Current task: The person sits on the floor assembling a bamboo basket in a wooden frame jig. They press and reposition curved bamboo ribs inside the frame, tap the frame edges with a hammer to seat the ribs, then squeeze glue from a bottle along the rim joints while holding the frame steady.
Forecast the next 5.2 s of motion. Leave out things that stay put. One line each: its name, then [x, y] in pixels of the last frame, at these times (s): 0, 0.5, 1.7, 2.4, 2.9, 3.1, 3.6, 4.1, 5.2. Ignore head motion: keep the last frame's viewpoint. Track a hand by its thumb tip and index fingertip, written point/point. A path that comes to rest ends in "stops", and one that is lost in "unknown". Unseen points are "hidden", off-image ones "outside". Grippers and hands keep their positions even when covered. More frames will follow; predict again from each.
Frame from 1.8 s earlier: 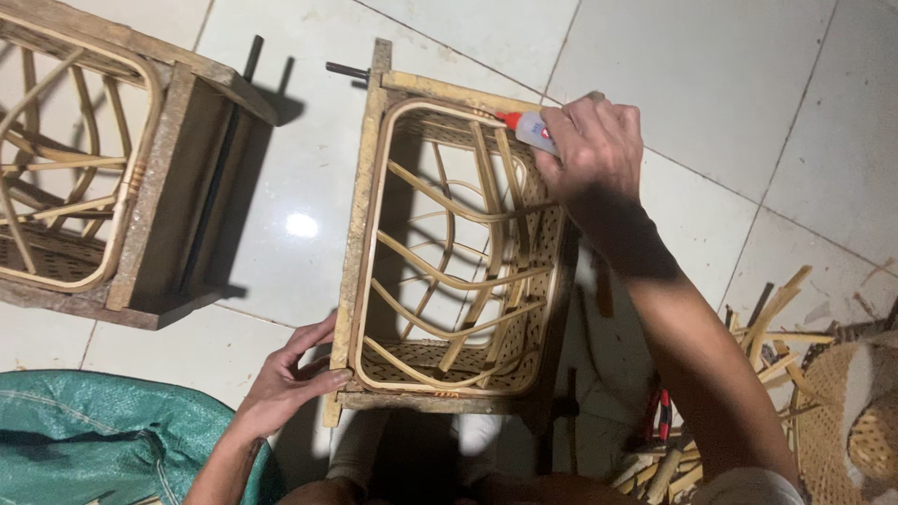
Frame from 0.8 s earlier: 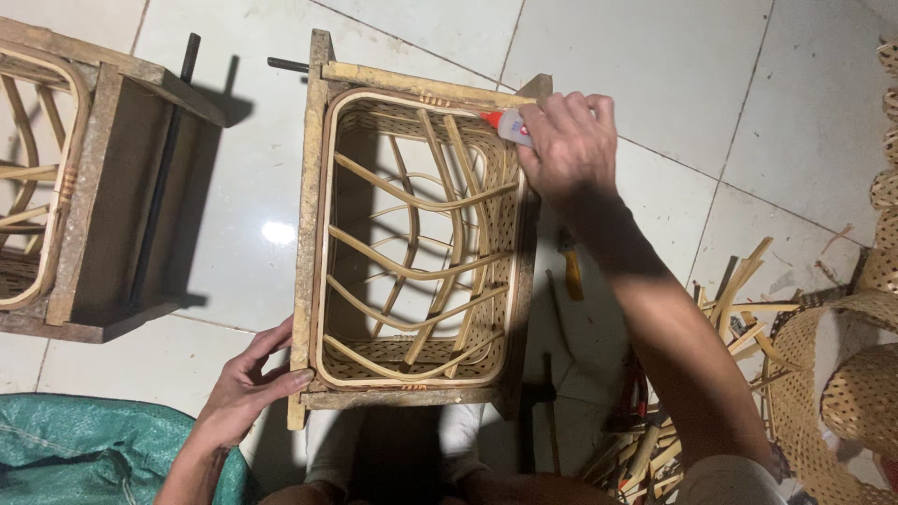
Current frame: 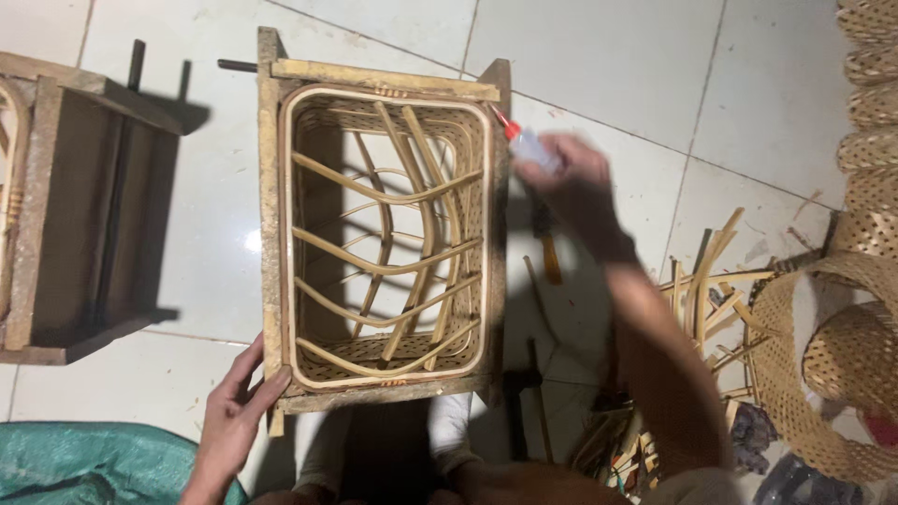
glue bottle with red nozzle: [528, 146] [510, 204] [509, 281] [504, 340] [499, 363] [502, 388] [494, 394] [508, 402] [476, 390]
left hand: [284, 378]/[265, 337] [288, 376]/[267, 344] [290, 375]/[271, 347] [292, 372]/[272, 344] [287, 370]/[272, 341] [286, 370]/[272, 342] [286, 367]/[272, 339] [326, 400]/[254, 349] [333, 389]/[282, 330]
right hand: [518, 164]/[533, 145] [513, 179]/[490, 192] [512, 268]/[496, 279] [514, 339]/[498, 345] [507, 362]/[495, 370] [508, 391]/[495, 394] [501, 395]/[491, 403] [507, 419]/[520, 391] [488, 407]/[485, 381]

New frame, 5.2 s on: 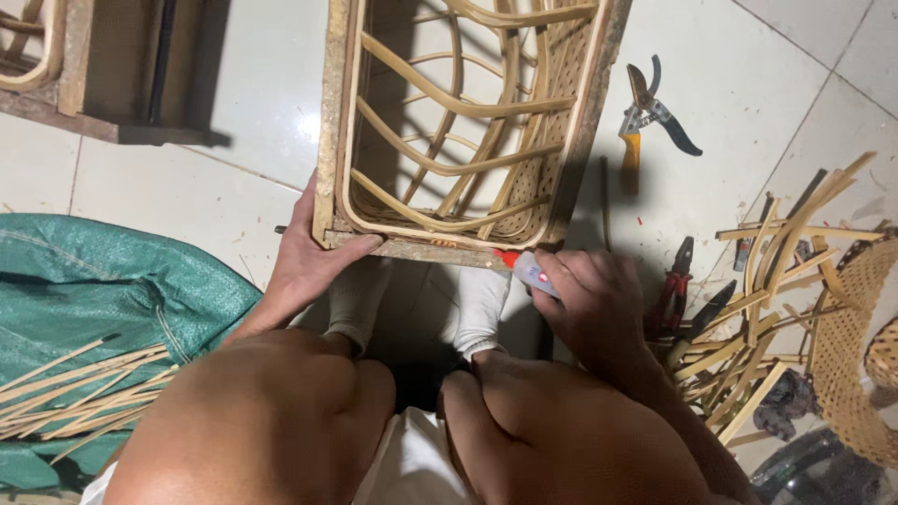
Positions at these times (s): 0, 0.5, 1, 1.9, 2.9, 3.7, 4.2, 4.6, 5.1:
glue bottle with red nozzle: [529, 269] [504, 263] [472, 255] [441, 193] [371, 32] outside outside outside outside
wooden jig with yellow rails holding a bamboo basket: [470, 95] [470, 93] [477, 88] [486, 72] [480, 66] [474, 70] [469, 76] [464, 90] [462, 103]
left hand: [373, 241]/[327, 169] [372, 234]/[331, 165] [355, 228]/[330, 176] [340, 211]/[333, 175] [340, 201]/[336, 167] [336, 204]/[334, 167] [335, 210]/[333, 172] [332, 214]/[331, 174] [331, 221]/[329, 179]
right hand: [538, 290]/[541, 260] [514, 283]/[515, 252] [480, 276]/[482, 237] [462, 215]/[448, 182] [378, 3]/outside outside outside outside outside

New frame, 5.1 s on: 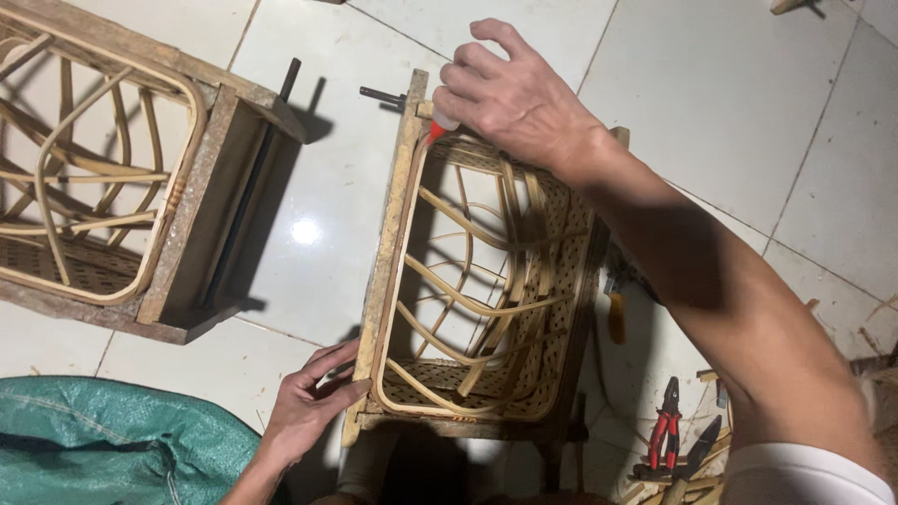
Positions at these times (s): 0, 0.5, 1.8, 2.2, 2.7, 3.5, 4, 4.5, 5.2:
glue bottle with red nozzle: [445, 119] [527, 158] [602, 190] [642, 227] [595, 287] [587, 336] [566, 401] [556, 435] [569, 456]
wooden jig with yellow rails holding a bamboo basket: [480, 278] [477, 279] [469, 287] [459, 285] [451, 278] [461, 277] [462, 271] [469, 280] [484, 271]
left hand: [362, 389]/[360, 345] [355, 391]/[356, 351] [340, 392]/[338, 356] [335, 399]/[328, 365] [355, 429]/[319, 361] [371, 433]/[331, 360] [367, 428]/[330, 359] [378, 424]/[338, 354] [334, 502]/[280, 465]
right hand: [451, 80]/[445, 82] [539, 168]/[542, 143] [608, 201]/[617, 176] [628, 238]/[640, 226] [600, 279]/[580, 286] [593, 331]/[568, 330] [573, 401]/[555, 405] [562, 436]/[546, 438] [569, 469]/[580, 441]

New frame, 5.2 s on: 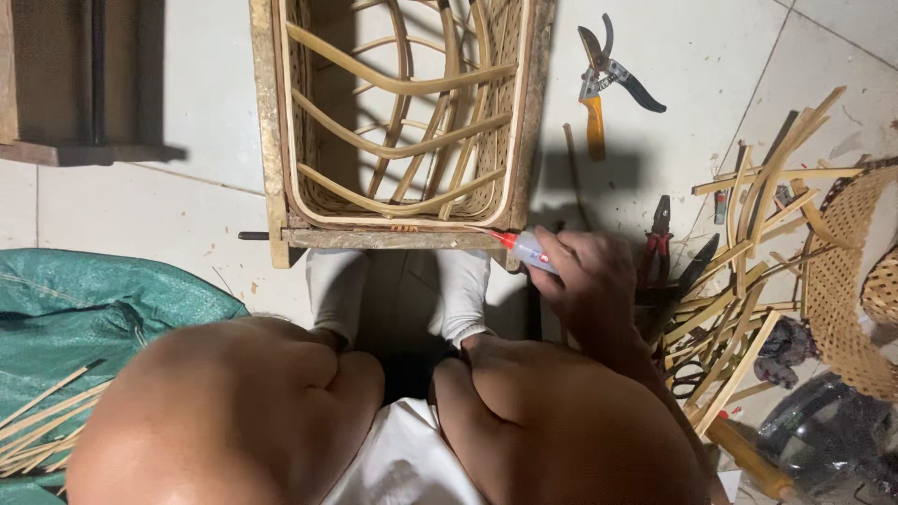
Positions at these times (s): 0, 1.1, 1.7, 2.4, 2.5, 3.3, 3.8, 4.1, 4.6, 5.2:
glue bottle with red nozzle: [528, 250] [433, 233] [526, 189] [667, 122] [664, 119] [675, 129] outside [316, 15] [268, 20] outside
wooden jig with yellow rails holding a bamboo basket: [403, 77] [403, 77] [403, 77] [403, 77] [403, 77] [403, 77] [403, 77] [414, 12] [418, 9] [413, 24]
brown wooden jig holding a bamboo basket: [59, 77] [59, 77] [59, 77] [59, 77] outside outside outside stops
left hand: [290, 326]/[231, 301] [286, 268]/[249, 235] [264, 254]/[230, 215] outside outside outside [105, 73]/[101, 55] [295, 178]/[283, 153] [295, 177]/[286, 154] [298, 188]/[290, 161]
right hand: [533, 268]/[540, 234] [443, 255]/[438, 208] [518, 215]/[535, 174] [640, 107]/[671, 107] [629, 145]/[664, 128] [669, 86]/[695, 90] outside outside [297, 29]/[258, 2] outside

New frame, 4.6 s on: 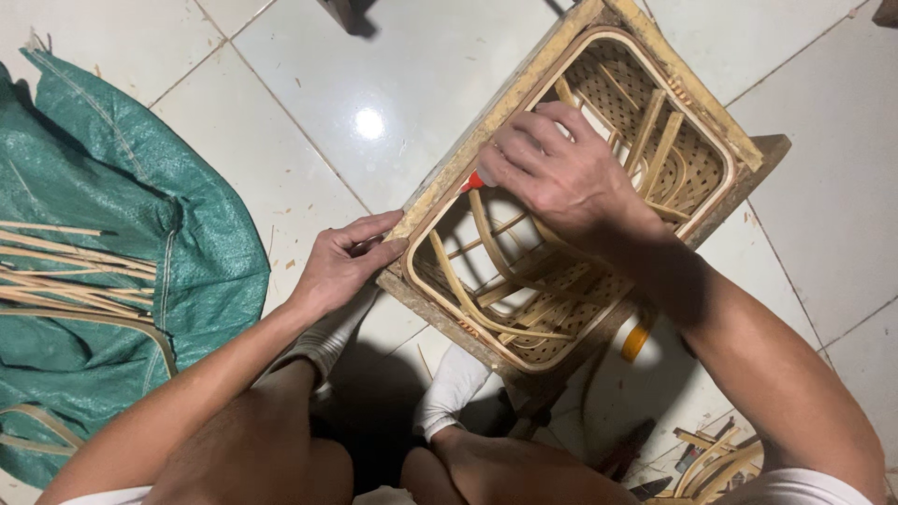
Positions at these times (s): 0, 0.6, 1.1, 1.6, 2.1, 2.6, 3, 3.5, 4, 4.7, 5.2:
glue bottle with red nozzle: [487, 171] [543, 104] [625, 40] [612, 26] [827, 179] [700, 428] stops
wooden jig with yellow rails holding a bamboo basket: [572, 201] [561, 206] [551, 214] [541, 213] [540, 218] [538, 208] [543, 195] [550, 144] [553, 178] [527, 200] [509, 189]
brown wooden jig holding a bamboo basket: [341, 10] [341, 10] [341, 10] [341, 10] [341, 10] [341, 10] [341, 10] [341, 10] outside outside outside
left hand: [398, 246]/[401, 219] [394, 255]/[401, 227] [388, 262]/[395, 234] [377, 265]/[386, 238] [396, 336]/[414, 289] [394, 309]/[410, 274] [403, 279]/[416, 253] [315, 34]/outside outside outside [374, 231]/[354, 195]
right hand: [496, 180]/[486, 149] [554, 94]/[546, 76] [640, 14]/[620, 16] [611, 9]/[602, 4] [763, 174]/[811, 146] [691, 377]/[709, 387] [605, 367]/[620, 354] [596, 262]/[616, 240] [722, 146]/[721, 159] [721, 196]/[708, 208] [710, 205]/[671, 224]

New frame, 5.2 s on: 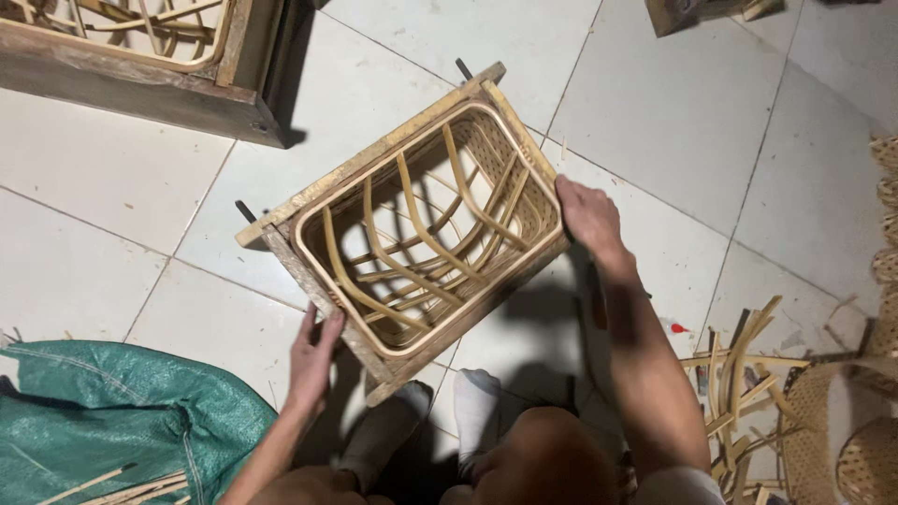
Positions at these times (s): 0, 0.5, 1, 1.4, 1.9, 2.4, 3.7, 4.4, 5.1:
glue bottle with red nozzle: [671, 327] [671, 327] [671, 327] [671, 327] [659, 320] [650, 288] [312, 233] [335, 174] [334, 163]
wooden jig with yellow rails holding a bamboo basket: [424, 229] [254, 266] [208, 251] [210, 248] [213, 254] [211, 252] [201, 255] [198, 244] [199, 243]
left hand: [341, 313]/[314, 299] [106, 248]/[140, 249] [305, 346]/[301, 336] [360, 338]/[338, 315] [372, 355]/[335, 328] [368, 346]/[334, 325] [379, 349]/[339, 333] stops
right hand: [552, 166]/[545, 192] [414, 336]/[405, 295] [430, 316]/[415, 307] [579, 358]/[572, 346] [653, 308]/[677, 310] [641, 278]/[666, 269] [357, 231]/[342, 228] [374, 168]/[356, 162] [367, 157]/[362, 150]

